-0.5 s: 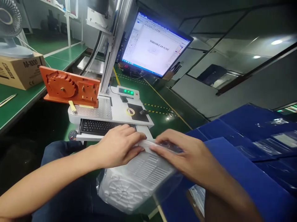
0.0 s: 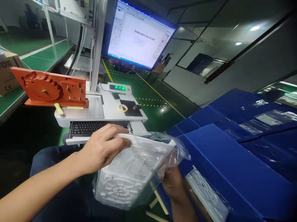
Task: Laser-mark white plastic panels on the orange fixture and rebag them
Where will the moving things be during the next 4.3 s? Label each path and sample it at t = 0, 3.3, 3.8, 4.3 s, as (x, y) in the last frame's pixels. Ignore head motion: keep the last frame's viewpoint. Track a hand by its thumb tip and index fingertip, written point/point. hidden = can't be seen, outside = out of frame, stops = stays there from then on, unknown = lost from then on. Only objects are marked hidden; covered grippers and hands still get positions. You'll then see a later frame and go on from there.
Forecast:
white plastic vented panel: (132, 170) (121, 167) (126, 140) (87, 118)
clear plastic bag: (144, 170) (256, 196) hidden hidden
left hand: (123, 145)/(128, 145) (112, 160)/(101, 153) (60, 165)/(72, 146) (28, 128)/(11, 120)

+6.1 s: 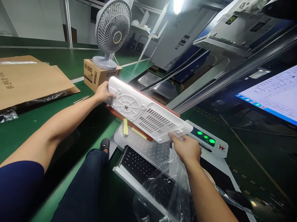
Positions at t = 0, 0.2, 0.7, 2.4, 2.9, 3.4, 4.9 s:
clear plastic bag: (165, 191) (165, 191) (168, 206) (208, 181) outside outside outside
left hand: (116, 98)/(110, 87) (115, 97)/(110, 87) (117, 96)/(109, 79) (136, 105)/(138, 87) (90, 111)/(88, 102) (86, 113)/(83, 105) (84, 112)/(83, 106)
right hand: (171, 132)/(175, 138) (172, 129)/(177, 134) (172, 131)/(181, 131) (168, 125)/(178, 113) unknown

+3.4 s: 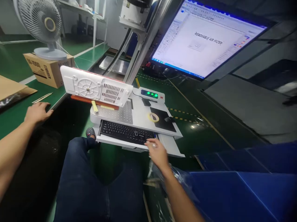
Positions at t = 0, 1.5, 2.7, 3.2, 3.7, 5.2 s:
clear plastic bag: (172, 185) (163, 166) (181, 189) (184, 194) (180, 186) (152, 128)
left hand: (56, 110)/(49, 105) (54, 110)/(50, 105) outside unknown
right hand: (149, 141)/(149, 141) (143, 133)/(144, 140) (143, 133)/(144, 139) (143, 134)/(144, 139) (144, 134)/(145, 139) (127, 99)/(132, 99)

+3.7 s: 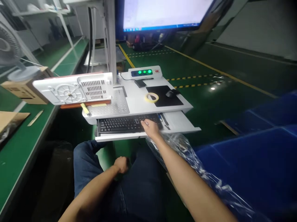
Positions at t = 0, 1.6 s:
clear plastic bag: (195, 166) (145, 113)
right hand: (141, 121)/(145, 126) (110, 91)/(118, 89)

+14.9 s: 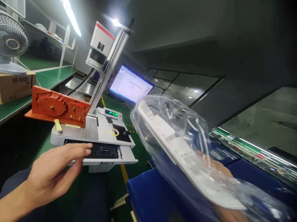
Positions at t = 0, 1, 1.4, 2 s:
white plastic vented panel: (183, 157) (94, 151) (89, 147) (75, 138)
clear plastic bag: (186, 145) (138, 177) (133, 172) (124, 163)
right hand: (187, 156)/(182, 161) (162, 156)/(160, 153) unknown

